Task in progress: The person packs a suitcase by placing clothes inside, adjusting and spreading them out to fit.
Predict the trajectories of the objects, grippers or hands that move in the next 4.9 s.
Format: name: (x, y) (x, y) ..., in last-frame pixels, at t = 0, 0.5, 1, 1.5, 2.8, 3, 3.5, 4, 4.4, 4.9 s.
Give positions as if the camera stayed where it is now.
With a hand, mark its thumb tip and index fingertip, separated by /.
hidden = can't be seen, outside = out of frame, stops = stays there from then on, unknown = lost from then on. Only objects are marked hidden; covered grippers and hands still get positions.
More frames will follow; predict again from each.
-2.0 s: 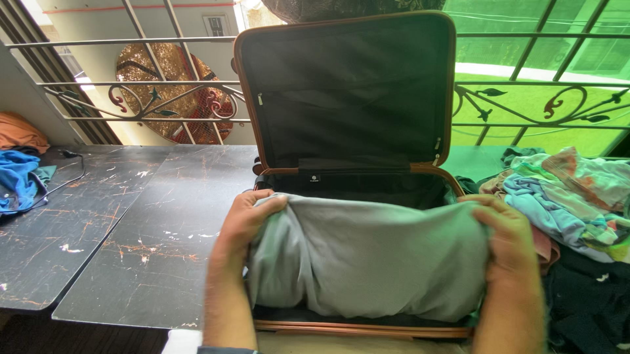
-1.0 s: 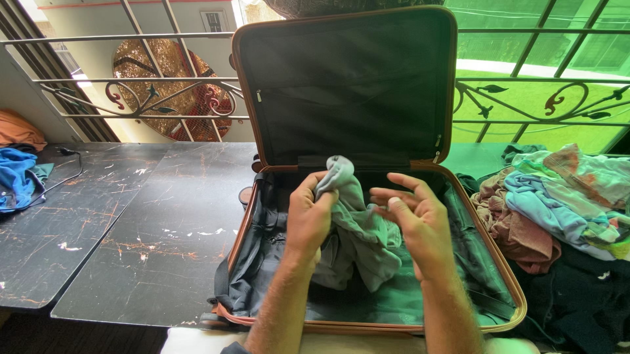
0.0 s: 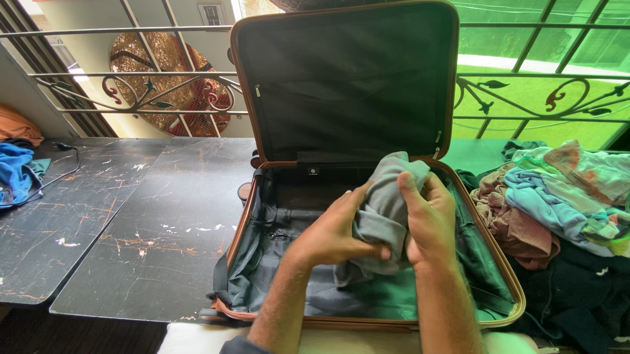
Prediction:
grey garment: (384, 211) (365, 218) (368, 234) (354, 215) (350, 193) (342, 187) (300, 182) (292, 184) stops
white garment with multicolour print: (576, 174) (576, 174) (576, 174) (576, 174) (576, 174) (576, 174) (576, 174) (576, 174) (576, 174) outside
left hand: (389, 258)/(379, 180) (345, 206)/(345, 183) (350, 256)/(354, 194) (327, 194)/(332, 183) (360, 207)/(349, 178) (350, 207)/(346, 172) (301, 220)/(303, 176) (362, 197)/(362, 165) (513, 190)/(531, 147) (583, 202)/(613, 152)
right hand: (404, 175)/(404, 173) (365, 208)/(377, 155) (390, 224)/(381, 198) (372, 215)/(379, 161) (370, 186)/(381, 167) (357, 184)/(351, 165) (323, 202)/(307, 177) (371, 195)/(369, 174) (547, 164)/(551, 152) (594, 201)/outside

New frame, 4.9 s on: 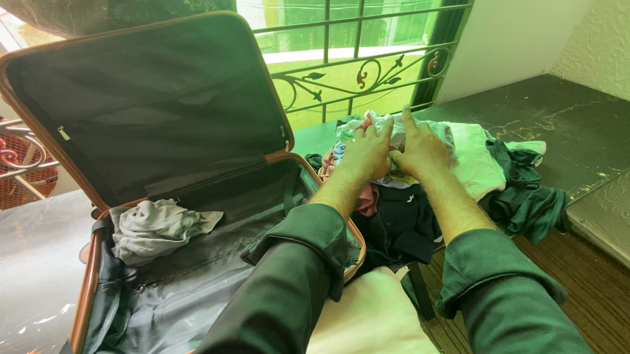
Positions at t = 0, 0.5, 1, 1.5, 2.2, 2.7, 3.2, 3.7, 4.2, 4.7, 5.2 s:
white garment with multicolour print: (394, 140) (385, 136) (240, 192) (167, 271) (174, 271) (176, 270) (184, 267) (159, 256) (170, 241) (156, 231) (187, 247)
left hand: (385, 161)/(389, 118) (381, 149)/(381, 106) (262, 154)/(260, 136) (192, 242)/(190, 225) (201, 240)/(190, 235) (200, 240)/(196, 233) (178, 236)/(194, 225) (148, 216)/(173, 204) (175, 226)/(168, 217) (110, 226)/(111, 203) (87, 237)/(76, 230)
right hand: (390, 158)/(408, 106) (387, 129)/(390, 120) (264, 148)/(258, 115) (221, 217)/(204, 210) (226, 212)/(220, 210) (229, 208)/(229, 220) (232, 199)/(241, 218) (232, 207)/(235, 210) (253, 175)/(242, 175) (271, 163)/(263, 165) (289, 176)/(296, 159)

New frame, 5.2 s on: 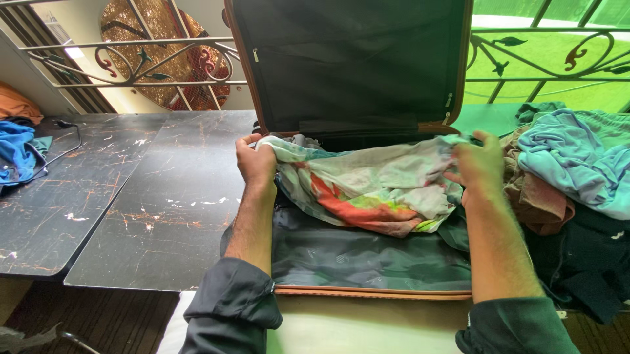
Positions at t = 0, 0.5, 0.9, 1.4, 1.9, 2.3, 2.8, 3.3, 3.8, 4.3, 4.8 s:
white garment with multicolour print: (364, 185) (361, 190) (370, 193) (363, 188) (329, 165) (331, 171) (337, 180) (336, 164) (334, 154) (367, 174) (373, 173)
left hand: (266, 148)/(259, 139) (315, 174)/(330, 157) (342, 159)/(337, 153) (324, 138)/(324, 155) (282, 112)/(303, 107) (298, 123)/(318, 122) (298, 131)/(300, 128) (292, 117)/(311, 110) (268, 113)/(289, 104) (271, 135)/(262, 131) (287, 153)/(280, 151)
right hand: (460, 150)/(472, 134) (391, 208)/(391, 201) (414, 168)/(415, 165) (415, 169)/(422, 174) (389, 198)/(387, 198) (367, 206)/(376, 185) (402, 169)/(431, 143) (351, 186)/(350, 191) (398, 136)/(384, 125) (457, 132)/(466, 114) (477, 133)/(482, 133)

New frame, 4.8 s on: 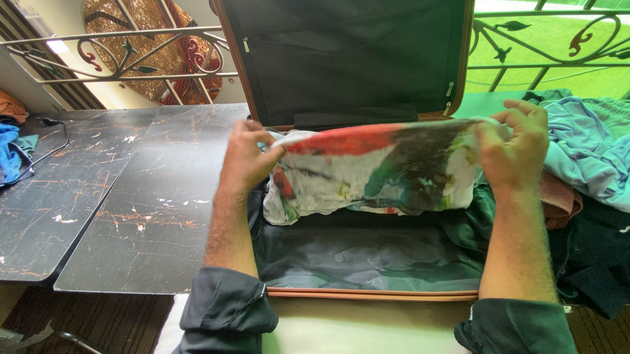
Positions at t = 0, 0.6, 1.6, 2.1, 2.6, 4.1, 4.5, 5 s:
white garment with multicolour print: (372, 170) (368, 193) (365, 178) (380, 173) (376, 172) (369, 191) (370, 193) (361, 190)
left hand: (281, 150)/(274, 148) (278, 144)/(271, 163) (348, 154)/(367, 128) (333, 162)/(351, 134) (316, 150)/(314, 121) (339, 161)/(327, 146) (336, 163)/(336, 165) (343, 150)/(339, 153)
right hand: (483, 127)/(488, 127) (468, 141)/(470, 143) (408, 134)/(401, 125) (423, 132)/(422, 131) (425, 139)/(443, 93) (406, 155)/(409, 167) (408, 155)/(408, 152) (400, 185)/(393, 169)

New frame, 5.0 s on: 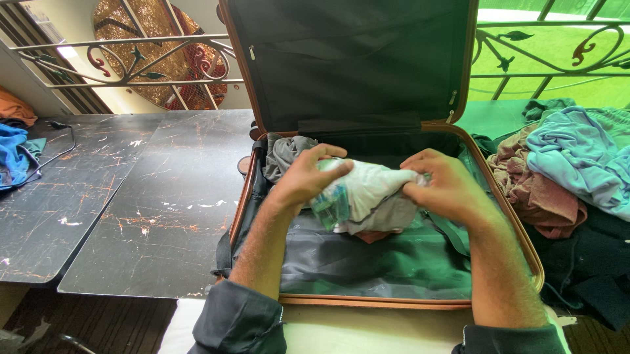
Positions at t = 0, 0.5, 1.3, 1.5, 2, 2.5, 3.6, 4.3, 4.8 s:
white garment with multicolour print: (366, 197) (386, 197) (380, 190) (392, 186) (395, 186) (368, 176) (370, 164) stops
light blue garment: (581, 159) (581, 159) (581, 159) (581, 159) (581, 159) (581, 159) (581, 159) (566, 160) (512, 134)
left hand: (349, 157)/(345, 160) (353, 179)/(343, 171) (341, 149)/(348, 168) (356, 157)/(349, 152) (369, 198)/(358, 173) (356, 162)/(342, 164) (466, 170)/(478, 132) (595, 175)/(568, 123) (544, 121)/(535, 99)
right hand: (405, 191)/(398, 176) (414, 167)/(415, 165) (414, 187)/(404, 166) (418, 173)/(417, 163) (414, 154)/(413, 143) (385, 176)/(405, 155) (492, 156)/(493, 129) (611, 181)/outside (580, 118)/(597, 108)

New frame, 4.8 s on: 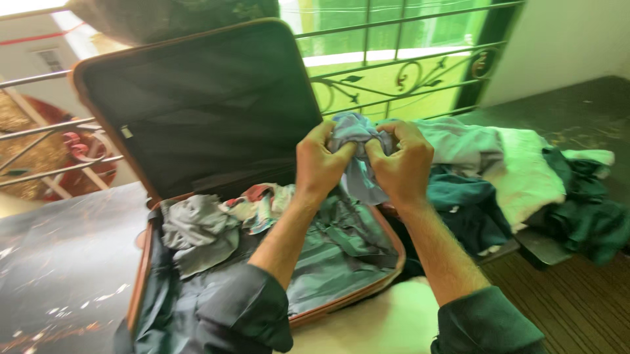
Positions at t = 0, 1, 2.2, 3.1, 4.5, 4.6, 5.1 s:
light blue garment: (359, 152) (255, 236) (280, 250) (285, 235) (277, 230) (268, 235) (267, 248)
left hand: (354, 144)/(346, 129) (193, 222)/(175, 220) (202, 227)/(204, 224) (225, 292)/(227, 251) (190, 252)/(200, 247) (154, 240)/(176, 227) (192, 242)/(178, 259)
right hand: (374, 137)/(380, 129) (293, 192)/(297, 183) (250, 272)/(234, 244) (313, 191)/(304, 181) (319, 201)/(309, 188) (328, 205)/(311, 190) (304, 206)/(314, 203)

